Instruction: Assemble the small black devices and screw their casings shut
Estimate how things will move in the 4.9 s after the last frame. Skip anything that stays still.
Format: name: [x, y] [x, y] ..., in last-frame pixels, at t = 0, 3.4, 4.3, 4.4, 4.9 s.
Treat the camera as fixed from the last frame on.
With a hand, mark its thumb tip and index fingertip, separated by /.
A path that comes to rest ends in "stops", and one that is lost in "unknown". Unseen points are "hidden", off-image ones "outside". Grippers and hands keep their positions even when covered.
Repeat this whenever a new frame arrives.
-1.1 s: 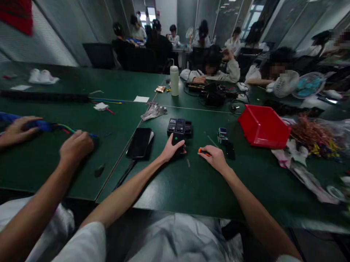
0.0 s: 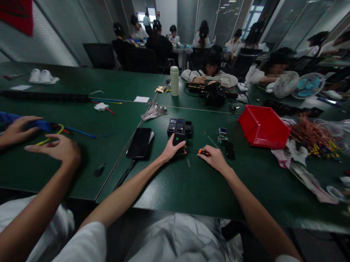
orange and black screwdriver: [203, 152] [195, 134] [203, 142] [202, 142] [202, 148]
left hand: [185, 142]/[182, 138] [178, 136]/[179, 136] stops
right hand: [199, 155]/[201, 153] [198, 166]/[196, 163] [205, 144]/[203, 141] [205, 145]/[203, 142] [203, 151]/[200, 148]

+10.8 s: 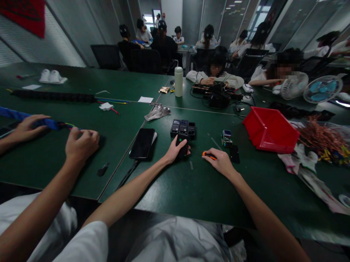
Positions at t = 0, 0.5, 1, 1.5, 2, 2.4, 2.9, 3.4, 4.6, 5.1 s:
black device casing: [182, 146] [183, 146] [183, 145] [183, 146] [183, 143] [186, 144] [194, 149] stops
orange and black screwdriver: [207, 154] [208, 155] [208, 154] [205, 157] [208, 152] [209, 151] stops
left hand: [186, 141]/[185, 139] [189, 144]/[186, 140] [190, 146]/[186, 140] [189, 146]/[186, 141] [182, 138]/[187, 139] [183, 138]/[193, 140] [193, 150]/[191, 138] [197, 157]/[195, 145] [196, 154]/[193, 143] [196, 152]/[193, 143]
right hand: [204, 158]/[205, 156] [205, 156]/[205, 158] [205, 158]/[205, 155] [206, 154]/[204, 161] [209, 151]/[208, 155] [204, 151]/[205, 156] [202, 154]/[206, 153] [202, 156]/[208, 149] [206, 153]/[206, 143] [205, 153]/[206, 145]

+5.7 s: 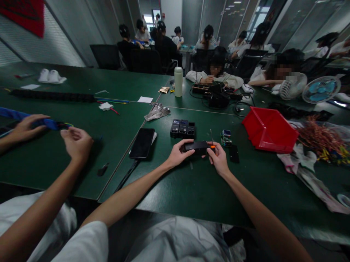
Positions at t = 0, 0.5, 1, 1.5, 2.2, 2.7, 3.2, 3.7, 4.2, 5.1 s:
left hand: [194, 151]/[194, 141] [197, 154]/[196, 143] [198, 159]/[197, 145] [197, 156]/[195, 145] [198, 163]/[197, 144] [198, 162]/[196, 143] [198, 165]/[197, 143] [198, 164]/[197, 143] [198, 161]/[197, 143] [198, 160]/[197, 144]
right hand: [209, 149]/[209, 143] [204, 152]/[208, 142] [205, 152]/[210, 142] [205, 152]/[209, 142] [201, 154]/[205, 147] [201, 154]/[205, 146] [201, 154]/[205, 146] [202, 153]/[206, 146] [203, 153]/[206, 144] [208, 150]/[206, 146]

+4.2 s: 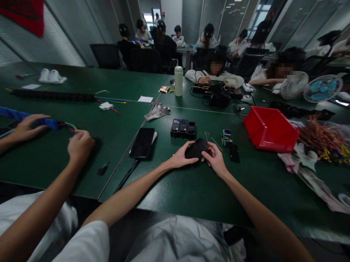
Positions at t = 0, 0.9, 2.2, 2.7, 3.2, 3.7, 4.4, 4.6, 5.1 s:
black device casing: [197, 149] [197, 151] [185, 141] stops
orange and black screwdriver: [209, 148] [211, 149] [202, 154] [203, 154] [206, 152] [209, 152] [211, 147] stops
left hand: [198, 160]/[197, 143] [198, 159]/[198, 144] [191, 147]/[184, 130] [191, 147]/[184, 130] [192, 148]/[185, 132] [189, 148]/[187, 131] [191, 146]/[184, 131] stops
right hand: [203, 152]/[206, 143] [208, 150]/[206, 145] [201, 155]/[199, 156] [204, 154]/[201, 153] [209, 151]/[206, 150] [206, 155]/[205, 150] [222, 142]/[215, 144] [218, 143]/[215, 147] [215, 146]/[215, 146]

